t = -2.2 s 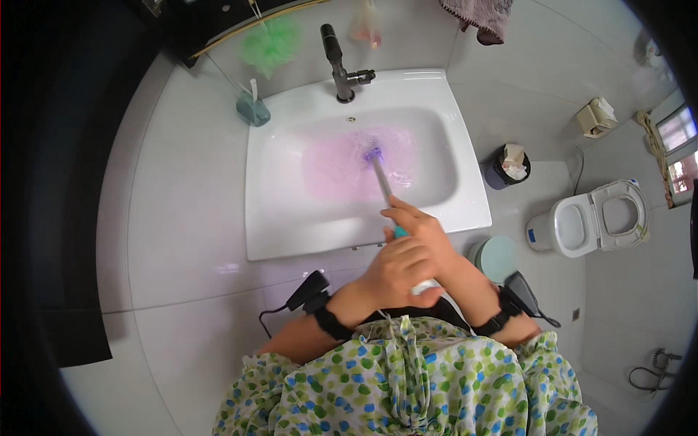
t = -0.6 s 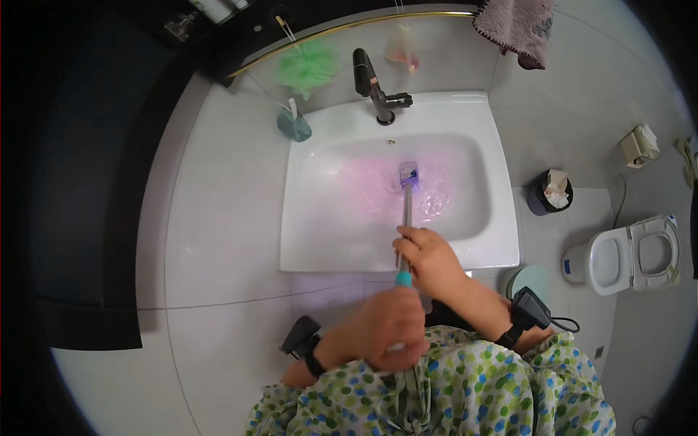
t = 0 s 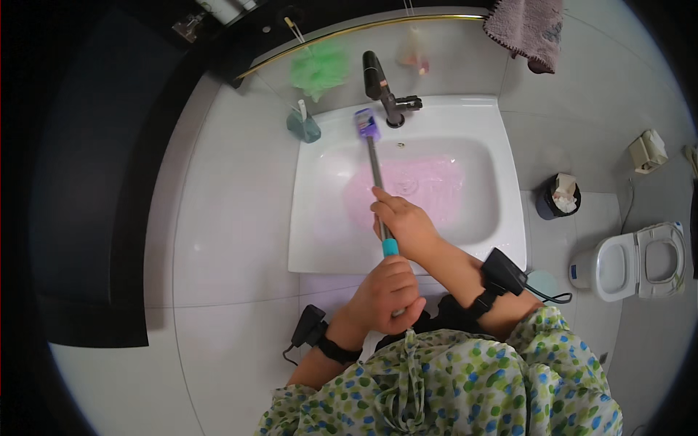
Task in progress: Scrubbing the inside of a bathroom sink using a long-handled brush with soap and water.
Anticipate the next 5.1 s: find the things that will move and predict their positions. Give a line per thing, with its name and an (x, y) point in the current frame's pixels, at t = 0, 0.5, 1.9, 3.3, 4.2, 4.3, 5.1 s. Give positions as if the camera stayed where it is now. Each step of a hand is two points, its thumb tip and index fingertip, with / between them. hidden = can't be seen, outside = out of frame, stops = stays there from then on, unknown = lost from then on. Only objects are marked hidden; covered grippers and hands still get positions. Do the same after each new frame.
long-handled purple scrub brush: (380, 196) (432, 192) (487, 202) (406, 257) (401, 233) (394, 234) (406, 213)
left hand: (425, 301)/(409, 302) (451, 314)/(441, 313) (474, 319)/(465, 318) (349, 368)/(348, 363) (449, 311)/(438, 300) (454, 299)/(449, 286) (523, 206)/(513, 204)
right hand: (377, 225)/(375, 209) (423, 218)/(425, 206) (466, 226)/(469, 214) (372, 271)/(384, 272) (400, 258)/(409, 246) (395, 256)/(403, 244) (347, 377)/(327, 372)

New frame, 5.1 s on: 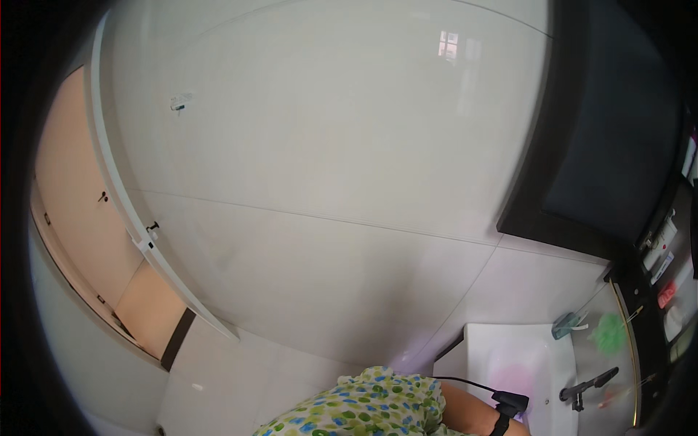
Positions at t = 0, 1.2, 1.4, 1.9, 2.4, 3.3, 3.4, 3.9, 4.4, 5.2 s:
long-handled purple scrub brush: (521, 417) outside outside outside (525, 416) (514, 415) (513, 415) outside (509, 421) (514, 411)
right hand: (429, 401)/(428, 383) outside/(467, 434) outside outside outside/(524, 435) (488, 408)/(496, 412) (489, 413)/(497, 415) outside (495, 421)/(498, 422) (504, 412)/(510, 411)

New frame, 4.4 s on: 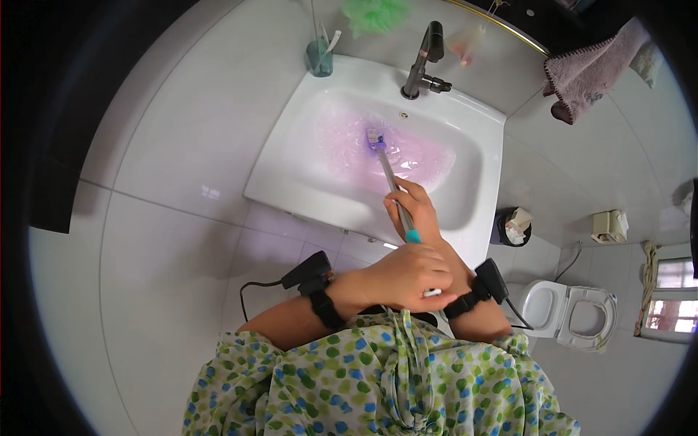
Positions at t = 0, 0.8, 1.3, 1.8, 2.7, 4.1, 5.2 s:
long-handled purple scrub brush: (395, 194) (384, 182) (332, 188) (351, 185) (398, 153) (497, 220) (432, 252)
left hand: (450, 297)/(428, 288) (455, 288)/(436, 273) (452, 315)/(437, 290) (457, 300)/(442, 286) (466, 264)/(437, 262) (482, 335)/(469, 324) (262, 378)/(306, 368)
right hand: (387, 201)/(391, 197) (381, 187)/(384, 176) (340, 197)/(339, 184) (366, 205)/(359, 194) (398, 165)/(398, 156) (477, 226)/(483, 218) (395, 270)/(392, 255)

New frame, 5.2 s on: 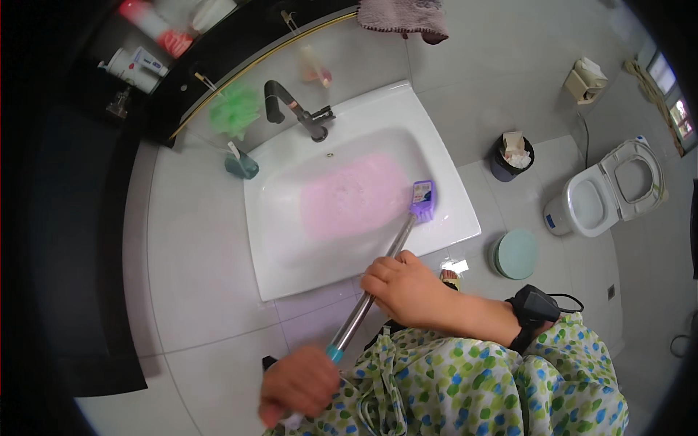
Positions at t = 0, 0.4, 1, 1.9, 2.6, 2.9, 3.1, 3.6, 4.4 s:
long-handled purple scrub brush: (383, 269) (374, 242) (354, 265) (344, 266) (363, 258) (343, 234) (348, 237) (345, 230) (363, 253)
left hand: (256, 420)/(314, 409) (241, 335)/(299, 355) (331, 382)/(340, 383) (347, 376)/(343, 379) (386, 373)/(386, 360) (425, 285)/(413, 286) (441, 297)/(426, 296) (449, 289)/(428, 279) (468, 322)/(464, 313)
right hand: (381, 294)/(371, 285) (377, 249)/(366, 240) (348, 279)/(343, 271) (336, 276)/(340, 260) (362, 264)/(362, 241) (374, 257)/(362, 227) (386, 255)/(377, 224) (363, 240)/(355, 228) (380, 256)/(376, 253)

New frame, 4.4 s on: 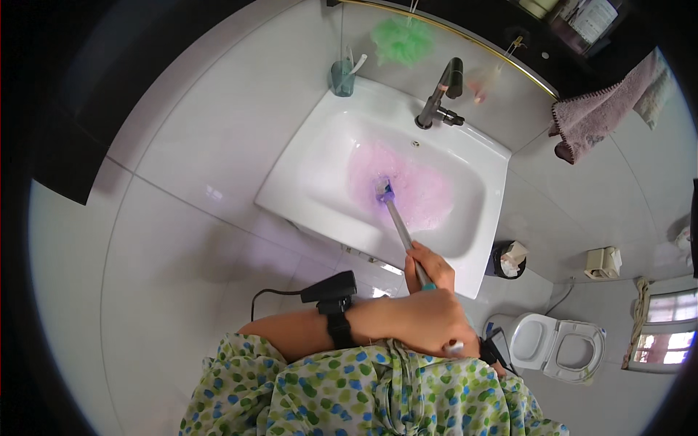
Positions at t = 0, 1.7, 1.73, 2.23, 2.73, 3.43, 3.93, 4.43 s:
long-handled purple scrub brush: (408, 245) (428, 238) (430, 235) (416, 239) (418, 243) (413, 252) (432, 262) (439, 251)
left hand: (452, 355)/(452, 347) (464, 342)/(455, 335) (464, 338)/(454, 331) (470, 346)/(455, 337) (464, 355)/(450, 343) (468, 366)/(460, 352) (442, 381)/(437, 364) (444, 365)/(440, 354)
right hand: (412, 257)/(412, 253) (429, 249)/(430, 243) (429, 246)/(430, 240) (414, 251)/(416, 246) (417, 254)/(418, 249) (410, 266)/(411, 260) (416, 278)/(420, 270) (413, 269)/(420, 262)

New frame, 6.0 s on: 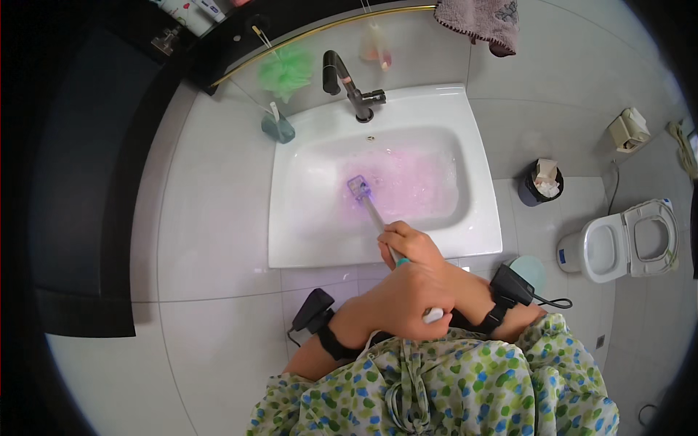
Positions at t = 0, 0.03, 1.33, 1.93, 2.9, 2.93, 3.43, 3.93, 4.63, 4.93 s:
long-handled purple scrub brush: (382, 229) (384, 226) (399, 205) (381, 208) (352, 189) (354, 189) (362, 189) stops
left hand: (441, 332)/(438, 326) (442, 325)/(438, 320) (476, 341)/(480, 309) (472, 331)/(457, 305) (447, 285)/(435, 258) (447, 280)/(433, 253) (455, 297)/(451, 274) (471, 298)/(468, 272) (462, 271)/(460, 245) (465, 269)/(463, 246)
right hand: (388, 257)/(388, 249) (387, 251)/(387, 243) (419, 231)/(414, 210) (399, 209)/(394, 209) (381, 178)/(377, 184) (381, 176)/(376, 183) (394, 176)/(382, 188) (403, 178)/(394, 185) (400, 172)/(390, 181) (398, 175)/(388, 183)

